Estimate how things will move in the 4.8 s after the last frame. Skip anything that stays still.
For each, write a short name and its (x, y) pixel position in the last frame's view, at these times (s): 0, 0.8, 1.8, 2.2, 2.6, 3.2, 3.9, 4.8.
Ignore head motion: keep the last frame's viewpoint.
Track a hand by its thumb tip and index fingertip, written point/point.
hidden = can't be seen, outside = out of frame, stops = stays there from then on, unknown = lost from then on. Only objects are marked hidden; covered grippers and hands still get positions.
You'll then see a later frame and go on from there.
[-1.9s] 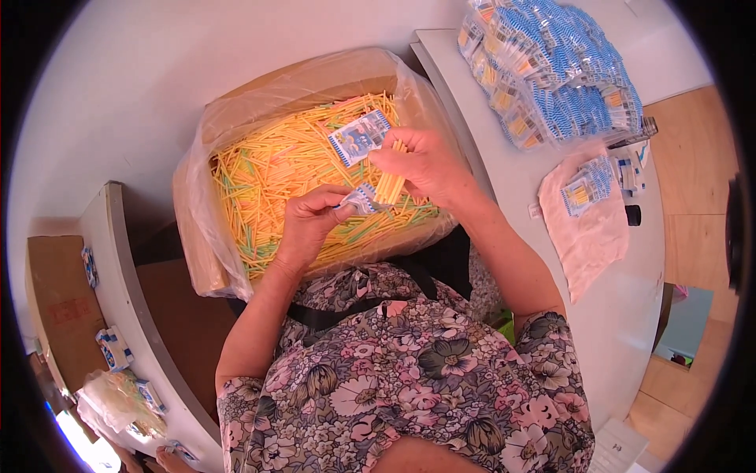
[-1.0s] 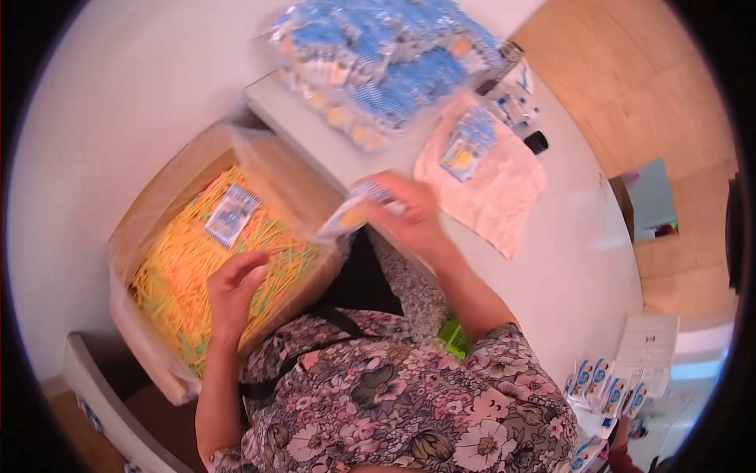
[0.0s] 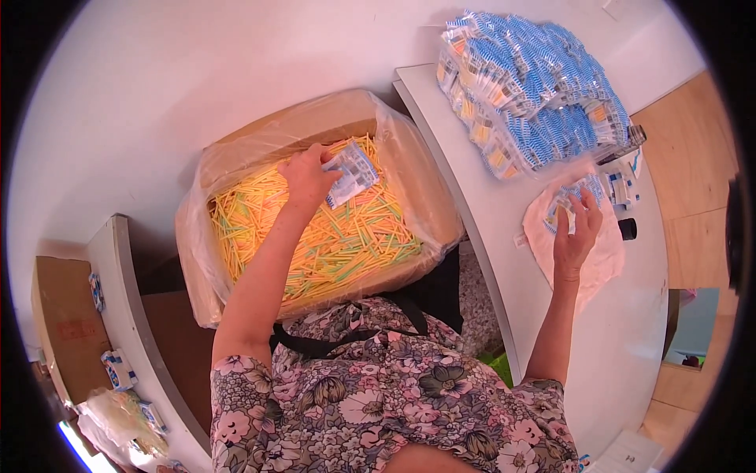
blue and white plastic packet: (347, 170) (326, 224) (236, 229) (276, 277) (327, 285) (337, 278) (377, 282) (370, 276)
bunch of yellow sticks: hidden hidden hidden hidden (315, 247) (315, 242) (357, 232) (336, 241)
left hand: (338, 175)/(328, 162) (314, 212)/(319, 212) (228, 235)/(233, 227) (262, 266)/(263, 262) (312, 276)/(311, 274) (325, 267)/(330, 258) (360, 273)/(367, 269) (346, 261)/(352, 260)
right hand: (566, 210)/(574, 195) (337, 201)/(347, 193) (299, 274)/(303, 272) (306, 252)/(311, 248) (319, 256)/(317, 242) (291, 256)/(314, 235) (341, 238)/(354, 235) (352, 244)/(357, 238)

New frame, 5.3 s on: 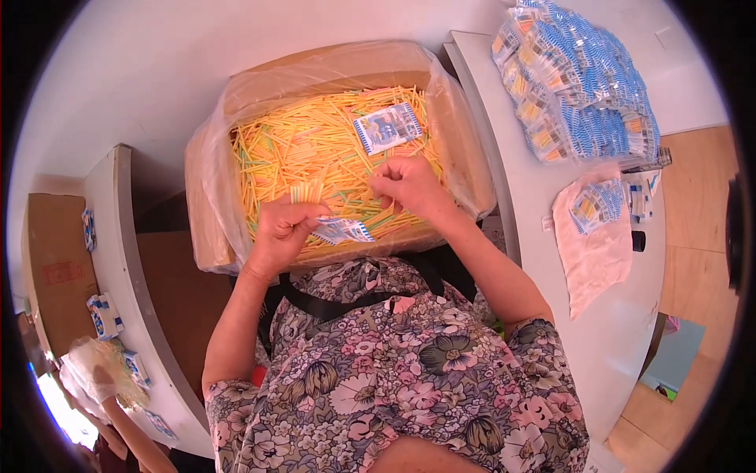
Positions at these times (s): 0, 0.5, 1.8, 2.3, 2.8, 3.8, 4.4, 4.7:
blue and white plastic packet: (341, 231) (397, 233) (370, 186) (372, 185) (365, 181) (377, 187) (374, 186) (383, 170)
bunch of yellow sticks: (307, 195) (380, 181) (422, 203) (416, 209) (415, 206) (403, 169) hidden hidden
left hand: (318, 216)/(324, 215) (374, 217)/(381, 212) (356, 184)/(362, 185) (356, 179)/(364, 181) (355, 183)/(359, 182) (366, 191)/(371, 186) (364, 189)/(373, 186) (360, 181)/(368, 183)
right hand: (372, 187)/(380, 192) (354, 181)/(369, 178) (404, 187)/(414, 192) (395, 197)/(401, 195) (395, 196)/(408, 196) (388, 142)/(407, 157) (364, 160)/(383, 159) (376, 177)/(383, 160)

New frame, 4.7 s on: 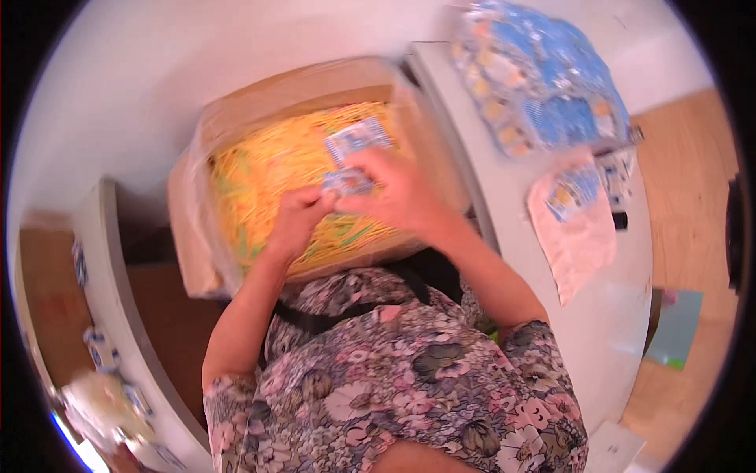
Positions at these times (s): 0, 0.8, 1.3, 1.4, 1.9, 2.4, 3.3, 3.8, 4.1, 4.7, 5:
blue and white plastic packet: (350, 184) (551, 200) (542, 202) (544, 202) hidden hidden hidden hidden hidden hidden hidden
stack of filled blue and white packets: (573, 192) (573, 192) (561, 187) (563, 188) (561, 196) (568, 197) (556, 203) (557, 200) (552, 207) (593, 116) (578, 99)
left hand: (331, 198)/(338, 199) (536, 208)/(555, 180) (532, 210)/(549, 169) (532, 210)/(549, 168) (540, 208)/(557, 159) (548, 207)/(566, 177) (539, 191)/(543, 182) (548, 203)/(552, 177) (532, 212)/(545, 186) (542, 219)/(553, 186) (542, 220)/(554, 197)
right hand: (342, 190)/(347, 174) (555, 192)/(557, 184) (580, 174)/(581, 173) (584, 172)/(585, 172) (584, 194)/(581, 179) (557, 211)/(588, 186) (550, 221)/(575, 192) (550, 212)/(571, 188) (553, 218)/(569, 192) (598, 116)/(614, 123) (576, 92)/(594, 102)

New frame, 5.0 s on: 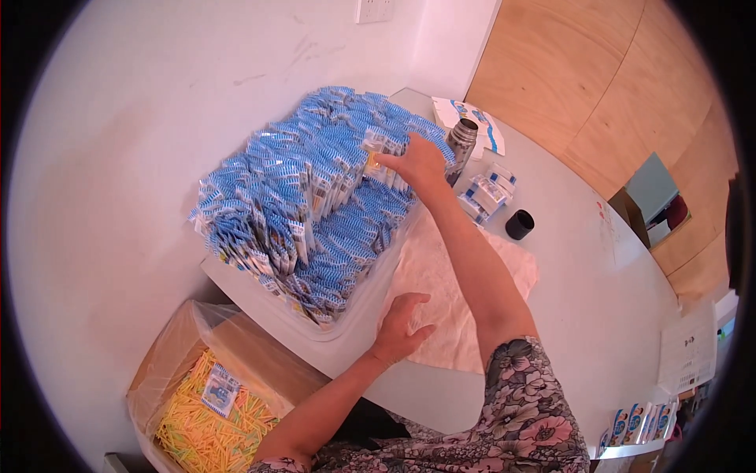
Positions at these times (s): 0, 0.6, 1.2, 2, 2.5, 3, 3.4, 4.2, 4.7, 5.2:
blue and white plastic packet: (220, 390) (220, 390) (220, 390) (220, 390) (220, 390) (220, 390) (228, 377) (212, 363) (207, 384) (152, 451)
left hand: (430, 327)/(426, 297) (432, 329)/(430, 308) (435, 330)/(433, 307) (238, 462)/(237, 453) (255, 461)/(247, 453) (243, 460)/(240, 456) (232, 389)/(214, 378) (205, 363)/(202, 366) (199, 390)/(201, 384) (150, 452)/(153, 444)
right hand: (378, 160)/(409, 144) (388, 165)/(415, 124) (370, 218)/(371, 168) (352, 387)/(351, 368) (354, 391)/(354, 370) (374, 382)/(368, 368) (373, 384)/(366, 370) (371, 390)/(363, 378) (231, 389)/(221, 371) (193, 443)/(194, 436)

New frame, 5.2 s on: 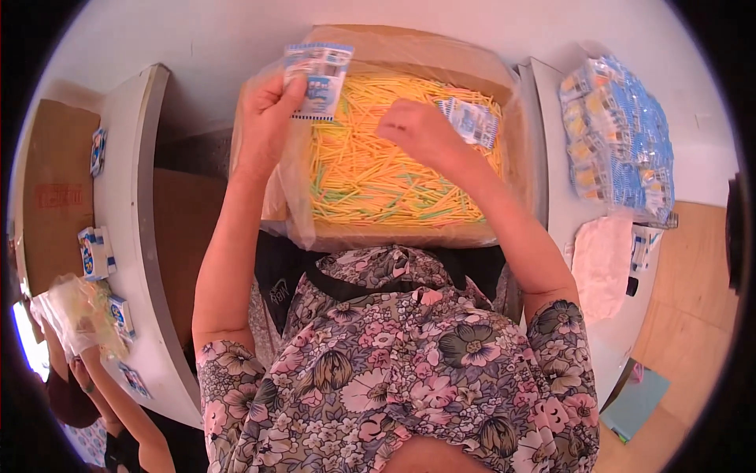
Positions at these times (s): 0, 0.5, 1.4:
blue and white plastic packet: (315, 82) (296, 89) (409, 174)
left hand: (308, 80)/(322, 80) (286, 90)/(301, 85) (394, 176)/(386, 170)
right hand: (381, 127)/(385, 123) (322, 132)/(318, 122) (409, 156)/(407, 146)

